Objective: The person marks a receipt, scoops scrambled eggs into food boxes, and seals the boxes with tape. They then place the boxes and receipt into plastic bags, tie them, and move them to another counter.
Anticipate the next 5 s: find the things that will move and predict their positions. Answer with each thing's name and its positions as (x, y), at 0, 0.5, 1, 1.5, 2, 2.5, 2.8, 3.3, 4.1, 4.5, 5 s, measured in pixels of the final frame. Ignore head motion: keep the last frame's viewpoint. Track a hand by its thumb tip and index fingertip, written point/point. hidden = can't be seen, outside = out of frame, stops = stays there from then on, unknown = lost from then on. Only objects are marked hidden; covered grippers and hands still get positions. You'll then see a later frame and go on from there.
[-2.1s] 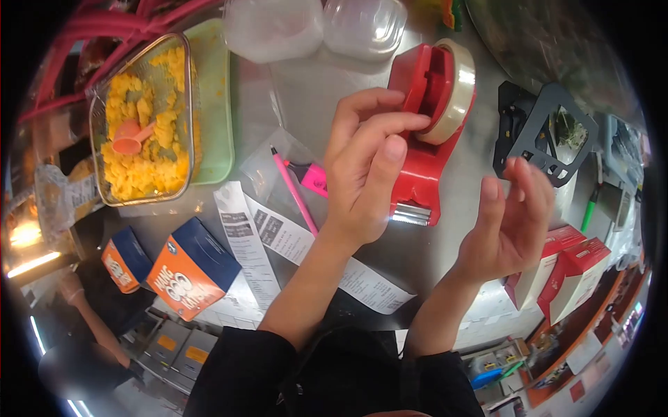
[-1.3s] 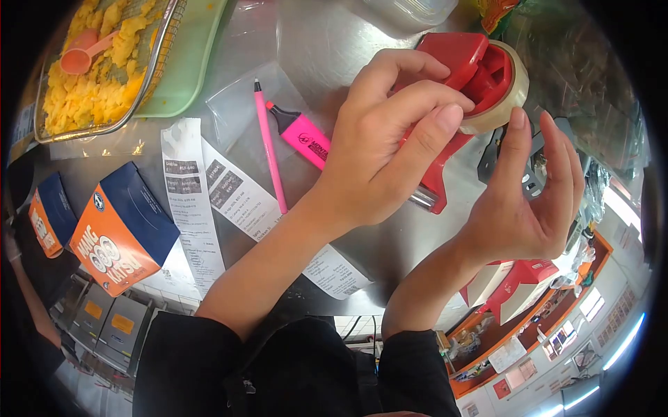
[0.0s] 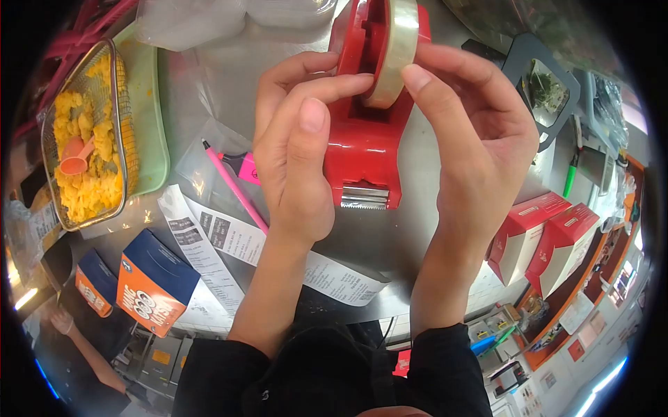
orange and blue Mang Katsu box: (96, 283) (96, 283) (96, 283) (96, 283) (96, 283) (96, 283) (96, 283) (99, 286) (123, 334) (156, 306) (139, 285)
left hand: (308, 98)/(361, 81) (303, 101)/(359, 79) (311, 100)/(362, 81) (294, 103)/(318, 59) (288, 153)/(286, 147) (377, 229)/(376, 231) (170, 379)/(166, 372) (103, 330)/(90, 324) (105, 369)/(117, 355) (145, 370)/(121, 343) (119, 336)/(108, 298)
right hand: (416, 75)/(422, 47) (419, 63)/(434, 19) (423, 49)/(419, 19) (389, 160)/(392, 146) (367, 301)/(364, 302) (373, 287)/(373, 278) (207, 364)/(200, 363) (122, 327)/(121, 325) (123, 397)/(115, 397) (192, 397)/(180, 397) (110, 337)/(104, 294)

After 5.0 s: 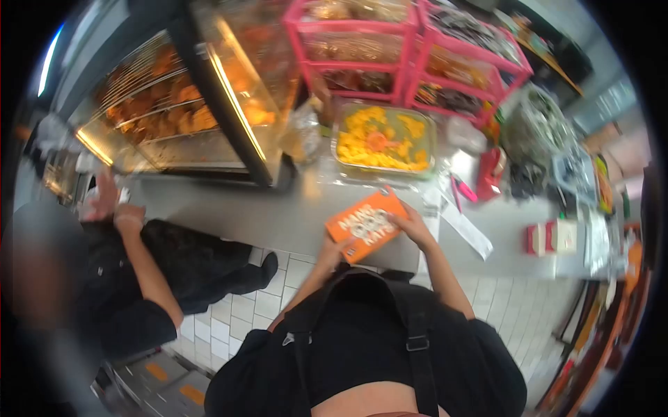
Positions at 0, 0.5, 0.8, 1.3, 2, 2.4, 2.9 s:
orange and blue Mang Katsu box: (366, 224) (353, 212) (339, 209) (299, 232) (301, 223) (290, 221) (318, 214)
orange and blue Mang Katsu box: (396, 220) (396, 220) (396, 220) (396, 220) (396, 220) (396, 220) (371, 214)
long white paper receipt: (430, 214) (424, 231) (440, 212) (385, 215) (385, 206) (356, 216) (357, 232)
left hand: (353, 234)/(339, 218) (341, 237)/(344, 192) (331, 236)/(321, 188) (302, 261)/(275, 218) (303, 253)/(274, 211) (292, 251)/(257, 214) (312, 248)/(290, 204)
right hand: (388, 212)/(390, 196) (423, 240)/(429, 243) (439, 226)/(452, 207) (398, 236)/(416, 177) (392, 239)/(412, 173) (364, 221)/(366, 206) (364, 232)/(380, 233)

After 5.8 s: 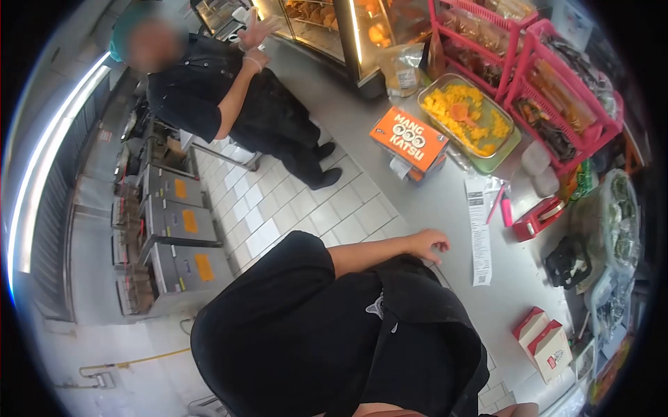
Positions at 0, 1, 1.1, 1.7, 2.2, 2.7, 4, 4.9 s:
long white paper receipt: (479, 234) (479, 234) (479, 234) (479, 234) (479, 234) (483, 255) (518, 318) (518, 318)
red and cream chicken box: (550, 351) (550, 351) (550, 351) (550, 351) (550, 351) (550, 351) (557, 355) (549, 295)
left hand: (437, 261)/(446, 247) (433, 262)/(443, 249) (432, 262)/(443, 249) (429, 258)/(439, 250) (423, 260)/(436, 251) (426, 263)/(438, 260) (539, 359)/(566, 328) (548, 374)/(565, 348)
right hand: outside (392, 400)/(396, 381) (389, 397)/(393, 378) (365, 393)/(372, 370) (456, 354)/(468, 323) (460, 278)/(469, 275) (523, 380)/(530, 375) outside

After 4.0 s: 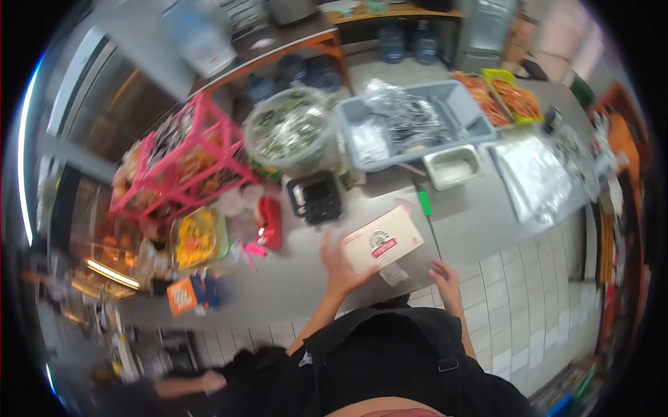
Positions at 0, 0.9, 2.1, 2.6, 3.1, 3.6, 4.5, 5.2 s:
red and cream chicken box: (382, 241) (317, 242) stops
clear plastic carrier bag: hidden (533, 170) (543, 206) (448, 262) (365, 292) (377, 260) (415, 277) (428, 234)
left hand: (377, 266)/(346, 231) (419, 244)/(390, 222) (545, 240)/(553, 190) (372, 282)/(441, 255) (386, 276)/(404, 269) (317, 248)/(307, 243) (420, 283)/(422, 278) (419, 272)/(413, 264)
right hand: (422, 271)/(427, 257) (540, 180)/(540, 180) (567, 192)/(557, 182) (530, 204)/(518, 200) (497, 198)/(497, 186) (452, 255)/(440, 248) (447, 266)/(432, 249) (363, 140)/(364, 135)

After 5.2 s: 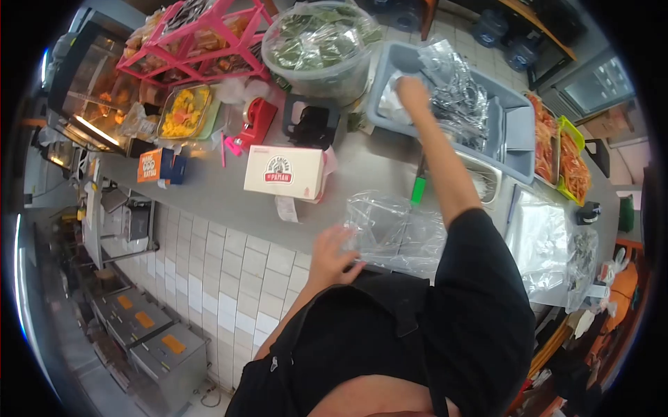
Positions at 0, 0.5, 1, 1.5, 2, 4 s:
clear plastic carrier bag: (395, 229) (399, 232) (393, 235) (393, 232) (373, 243) (384, 231)
thin translucent plastic gloves: (396, 100) (394, 101) (396, 101) (412, 69) (376, 167) hidden
left hand: (362, 260)/(360, 250) (361, 240)/(357, 222) (354, 248)/(350, 228) (350, 242)/(348, 220) (354, 161)/(358, 136) (346, 233)/(343, 221)
right hand: (395, 92)/(399, 88) (395, 97)/(395, 97) (397, 100)/(402, 85) (432, 65)/(432, 57) (414, 170)/(407, 154) (394, 238)/(393, 235)

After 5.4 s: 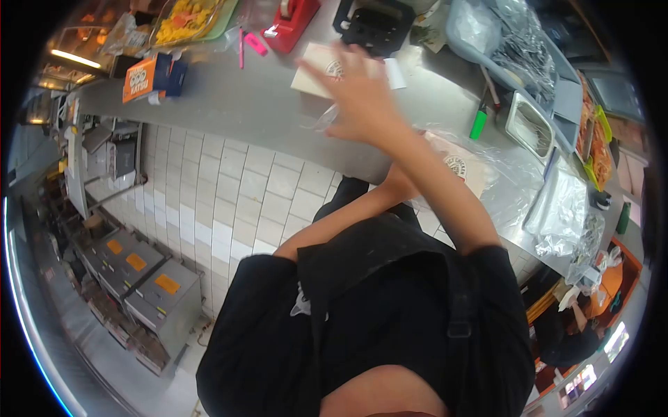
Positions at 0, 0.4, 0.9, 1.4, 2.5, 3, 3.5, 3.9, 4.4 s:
long white paper receipt: (328, 118) (382, 156) (466, 229) (559, 147) (444, 61) stops
red and cream chicken box: (332, 73) (415, 110) (515, 191) (546, 188) (514, 198) (481, 182) (555, 280) hidden (611, 294)
clear plastic carrier bag: (470, 172) (481, 183) (518, 185) (518, 185) (525, 204) (488, 189) (560, 283) hidden (612, 299)
left hand: (434, 173)/(443, 152) (425, 175)/(429, 138) (480, 229)/(515, 183) (577, 214)/(568, 199) (476, 199)/(453, 117) (471, 195)/(486, 183) (536, 173)/(550, 182) unknown
right hand: (343, 108)/(325, 56) (417, 155)/(434, 84) (506, 235)/(508, 216) (574, 235)/(578, 223) (535, 255)/(539, 226) (476, 213)/(483, 171) (564, 337)/(580, 315) unknown

